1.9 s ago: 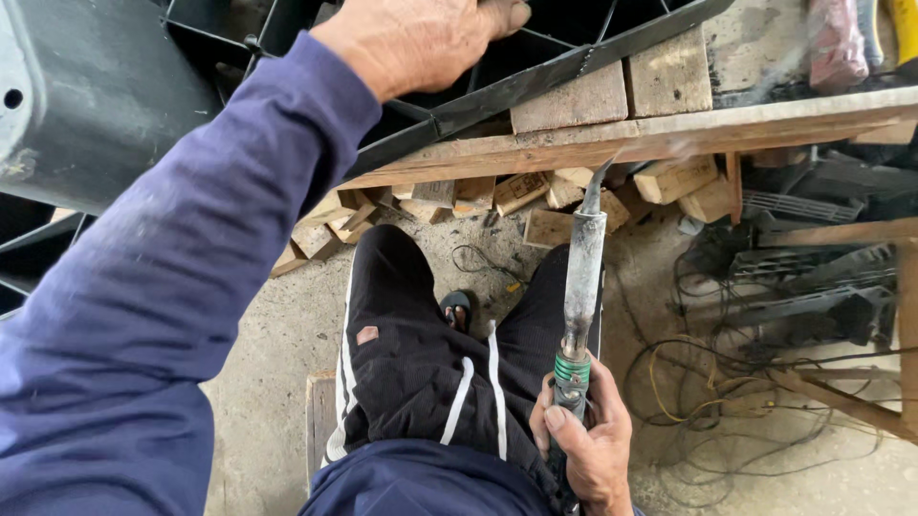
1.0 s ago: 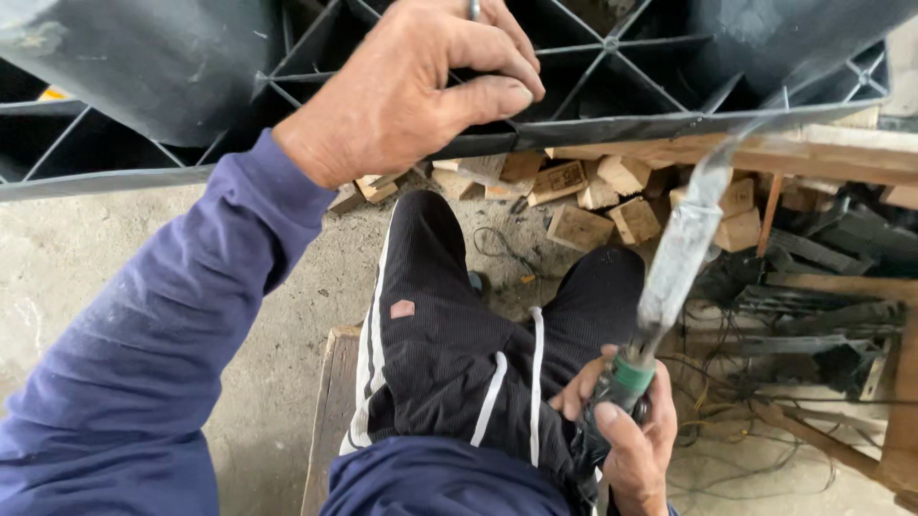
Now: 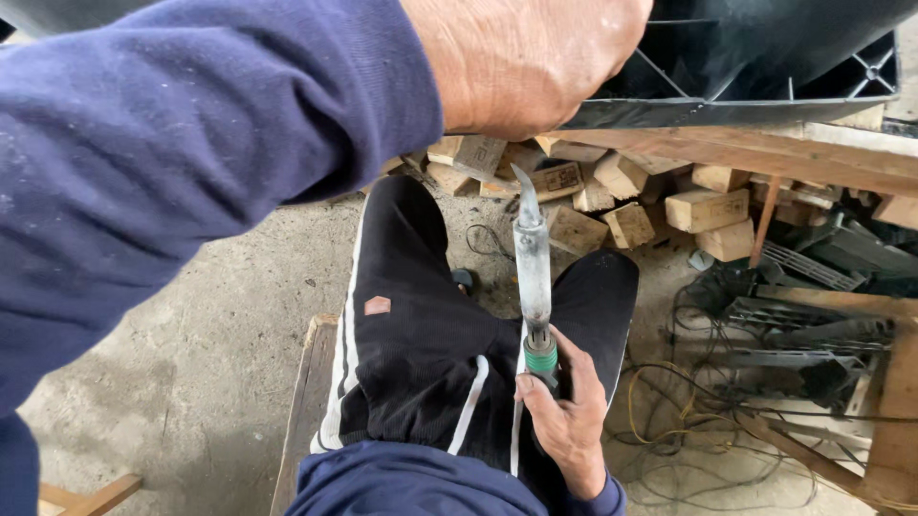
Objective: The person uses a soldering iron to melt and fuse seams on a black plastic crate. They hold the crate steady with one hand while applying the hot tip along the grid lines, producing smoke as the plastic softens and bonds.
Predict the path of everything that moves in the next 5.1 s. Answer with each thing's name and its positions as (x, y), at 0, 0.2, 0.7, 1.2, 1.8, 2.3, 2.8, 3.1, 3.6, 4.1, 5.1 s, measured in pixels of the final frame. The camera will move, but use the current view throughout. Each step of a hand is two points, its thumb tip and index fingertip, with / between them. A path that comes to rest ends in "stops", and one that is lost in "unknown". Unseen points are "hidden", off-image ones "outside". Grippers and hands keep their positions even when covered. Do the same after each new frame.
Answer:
soldering iron with green handle: (536, 308) (530, 298) (528, 280) (523, 272) (511, 266) (512, 266) (520, 272) (518, 272) (509, 264) (506, 260) (522, 265)
black plastic ribbed crate: (667, 64) (661, 64) (660, 61) (663, 64) (661, 63) (666, 64) (672, 58) (669, 57) (659, 64) (643, 65) (621, 47)
left hand: (586, 43)/(572, 21) (570, 53)/(572, 22) (578, 70)/(563, 66) (572, 65)/(555, 57) (581, 61)/(568, 52) (582, 67)/(569, 59) (586, 80)/(574, 68) (575, 71)/(566, 63) (569, 80)/(571, 65) (543, 77)/(535, 62) (558, 79)/(539, 56)
right hand: (524, 373)/(549, 332) (525, 361)/(549, 321) (527, 341)/(554, 305) (517, 331)/(545, 295) (497, 321)/(511, 297) (498, 321)/(514, 289) (506, 327)/(514, 305) (504, 327)/(512, 305) (496, 321)/(511, 292) (491, 315)/(509, 287) (506, 324)/(511, 304)

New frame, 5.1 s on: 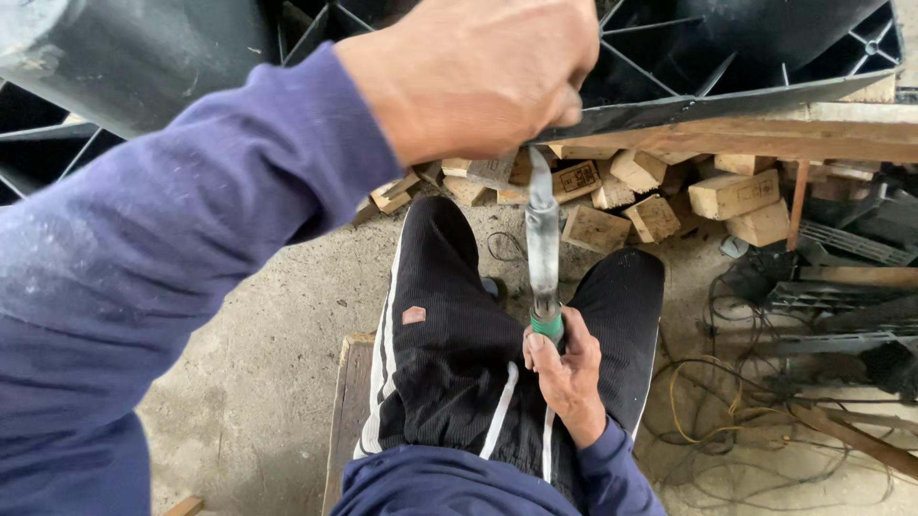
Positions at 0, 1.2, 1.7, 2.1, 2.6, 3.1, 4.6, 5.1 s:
soldering iron with green handle: (544, 275) (524, 273) stops
black plastic ribbed crate: (624, 64) (532, 75) (535, 74) (533, 76) stops
left hand: (567, 99)/(547, 79) (441, 160)/(503, 123) (438, 162)/(500, 126) (447, 176)/(506, 126) (450, 178)/(508, 129) (452, 182)/(502, 131) (457, 188)/(510, 136) (453, 181)/(513, 133)
right hand: (532, 334)/(536, 314) (519, 331)/(529, 304) (519, 328)/(533, 296) stops

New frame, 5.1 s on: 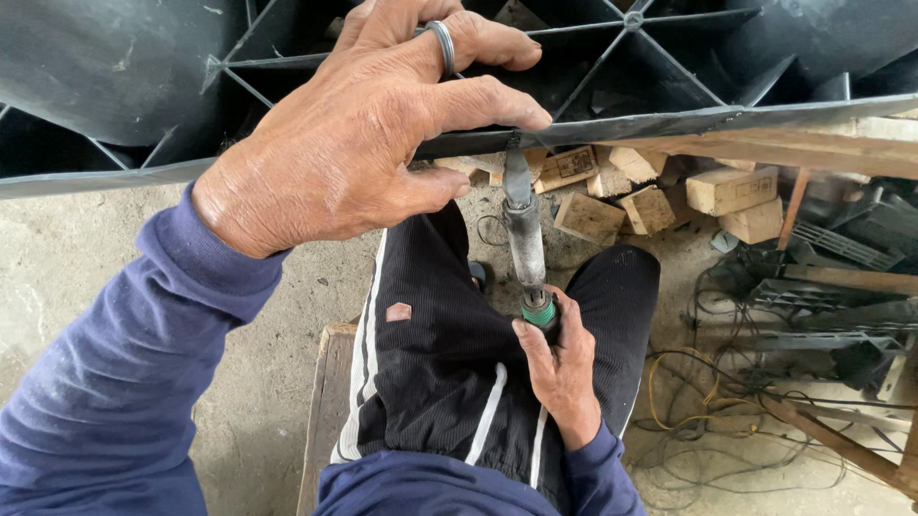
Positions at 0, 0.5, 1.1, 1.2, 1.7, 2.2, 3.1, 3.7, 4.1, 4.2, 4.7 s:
soldering iron with green handle: (529, 265) (558, 281) (556, 266) (556, 265) (614, 257) (650, 239) stops
black plastic ribbed crate: (564, 64) (559, 64) (552, 62) (550, 63) (541, 66) (553, 61) (350, 64) (330, 66) (321, 61) (313, 64) (320, 62)
left hand: (462, 171)/(536, 123) (474, 153)/(518, 79) (488, 158)/(505, 110) (490, 157)/(508, 110) (487, 161)/(501, 119) (529, 115)/(517, 106) (557, 69)/(548, 78) (560, 70)/(560, 63) (552, 70)/(545, 86) stops
right hand: (519, 320)/(539, 290) (548, 342)/(565, 308) (564, 326)/(585, 294) (565, 324)/(586, 291) (650, 311)/(696, 259) (694, 294)/(743, 226) (687, 286)/(732, 238) (698, 283)/(740, 234) (695, 282)/(743, 224) (695, 283)/(742, 226) (692, 288)/(736, 239)

